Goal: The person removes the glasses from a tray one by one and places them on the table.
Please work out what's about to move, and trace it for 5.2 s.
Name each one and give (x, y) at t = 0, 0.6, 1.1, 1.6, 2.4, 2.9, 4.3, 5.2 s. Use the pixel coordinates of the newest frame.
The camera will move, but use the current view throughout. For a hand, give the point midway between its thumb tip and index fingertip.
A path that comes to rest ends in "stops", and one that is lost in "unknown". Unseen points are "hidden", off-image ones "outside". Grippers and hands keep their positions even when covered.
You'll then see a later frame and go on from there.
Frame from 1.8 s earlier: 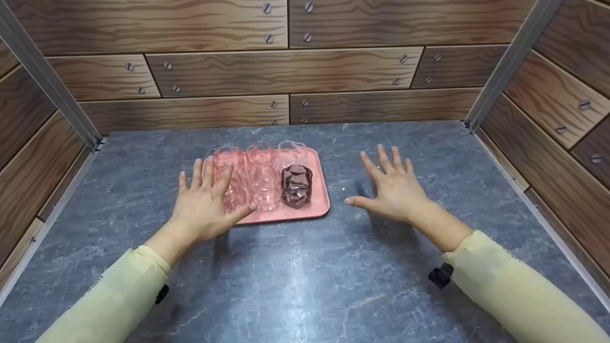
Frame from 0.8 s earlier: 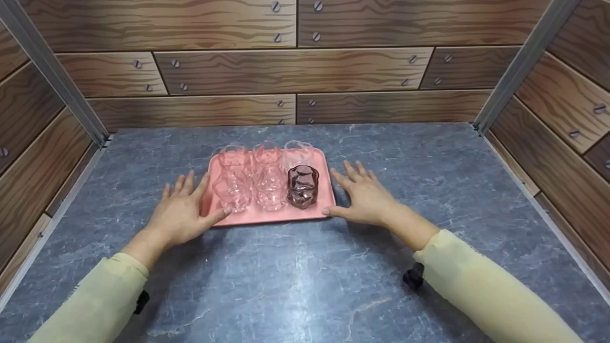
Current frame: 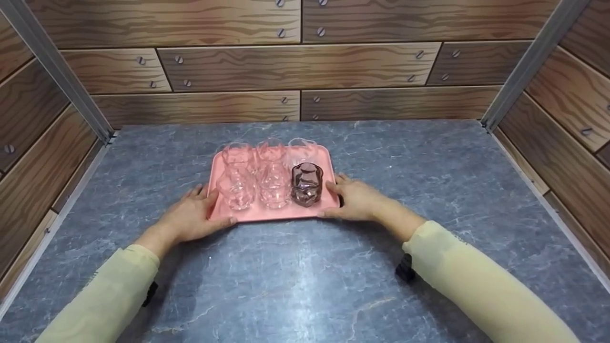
pink plastic tray: (273, 184) (278, 191) (286, 203) (293, 214) (295, 219) stops
dark smoky glass: (307, 184) (313, 192) (322, 205) (331, 217) (335, 222) (335, 222) (335, 223) (340, 222)
clear colorless glass: (301, 153) (308, 160) (317, 172) (324, 183) (328, 189) stops
pink-tinted glass: (274, 187) (280, 195) (288, 208) (296, 220) (298, 225) stops
pink-tinted glass: (271, 154) (276, 161) (284, 172) (291, 182) stops
pink-tinted glass: (238, 189) (242, 196) (250, 209) (254, 222) (256, 227) stops
pink-tinted glass: (238, 157) (242, 164) (250, 175) (255, 187) stops
left hand: (238, 206) (241, 215) (247, 229) (251, 242) stops
right hand: (332, 200) (338, 209) (348, 222) (358, 234) (361, 238) (365, 229) (343, 220) (345, 221)

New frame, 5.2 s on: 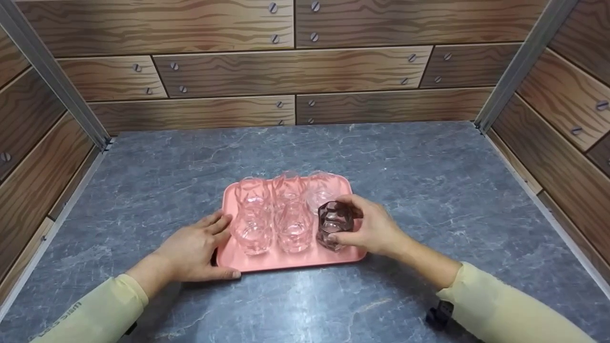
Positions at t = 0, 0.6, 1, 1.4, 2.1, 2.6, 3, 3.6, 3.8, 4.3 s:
dark smoky glass: (335, 225) (361, 199) (377, 163) (375, 149) (365, 150) (361, 150) stops
right hand: (341, 223) (367, 199) (383, 162) (381, 148) (371, 147) (368, 148) (366, 149) (369, 144) (373, 139) (372, 136)

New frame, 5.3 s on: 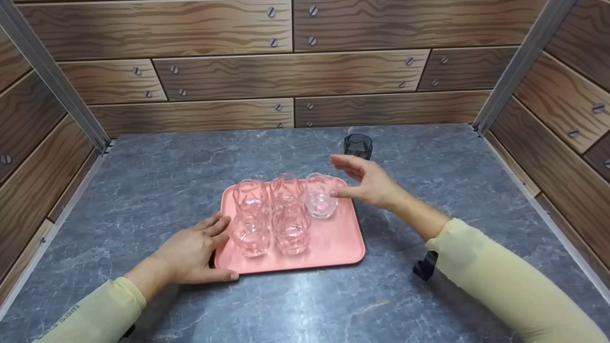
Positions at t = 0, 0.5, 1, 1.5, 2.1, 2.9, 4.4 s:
clear colorless glass: (320, 195) (320, 195) (320, 195) (321, 196) (322, 196) (331, 192) (398, 143)
right hand: (339, 180) (335, 186) (331, 191) (330, 193) (328, 193) (339, 189) (407, 138)

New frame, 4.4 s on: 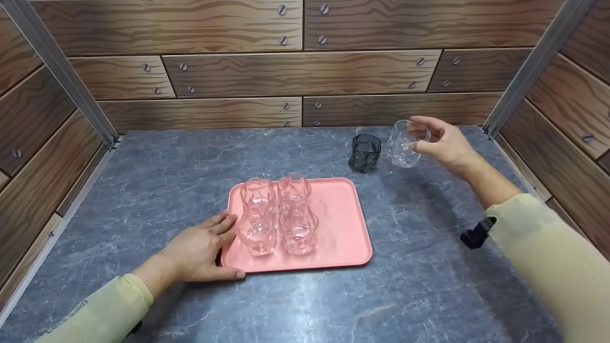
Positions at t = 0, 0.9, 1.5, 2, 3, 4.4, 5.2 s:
clear colorless glass: (407, 144) (405, 154) (400, 159) (396, 158) stops
right hand: (417, 140) (414, 148) (409, 155) (405, 155) (408, 133) (320, 210) (306, 222)

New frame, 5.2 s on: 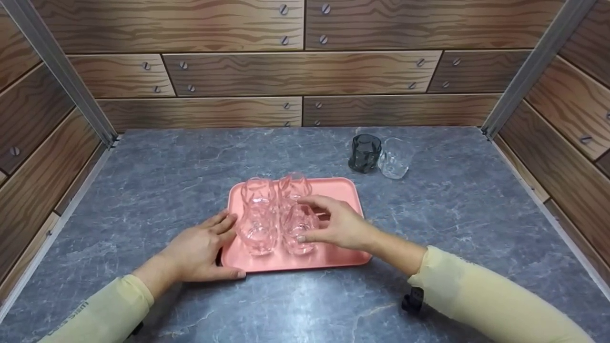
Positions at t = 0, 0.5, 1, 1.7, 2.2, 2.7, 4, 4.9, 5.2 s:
pink-tinted glass: (299, 230) (301, 229) (301, 228) (329, 207) (361, 186) (372, 182) stops
right hand: (307, 222) (304, 225) (305, 224) (332, 203) (366, 182) (378, 178) (381, 176) (382, 171) (372, 160)

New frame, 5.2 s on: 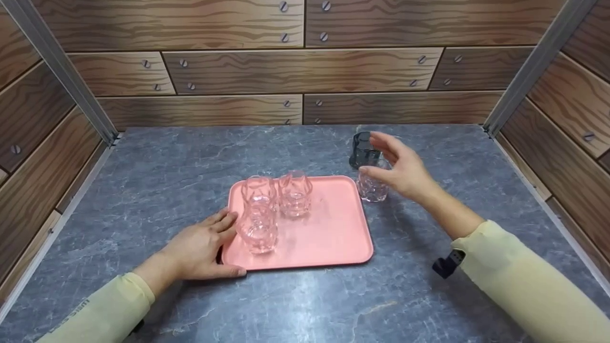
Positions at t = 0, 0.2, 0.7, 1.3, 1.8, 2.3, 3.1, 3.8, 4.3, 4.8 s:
pink-tinted glass: (295, 194) (295, 194) (295, 194) (296, 195) (297, 194) (307, 182) (369, 165) (415, 156) (430, 162) (425, 174)
right hand: (372, 158) (350, 164) (309, 184) (302, 189) (302, 189) (312, 177) (374, 161) (420, 148) (436, 156) (430, 170)

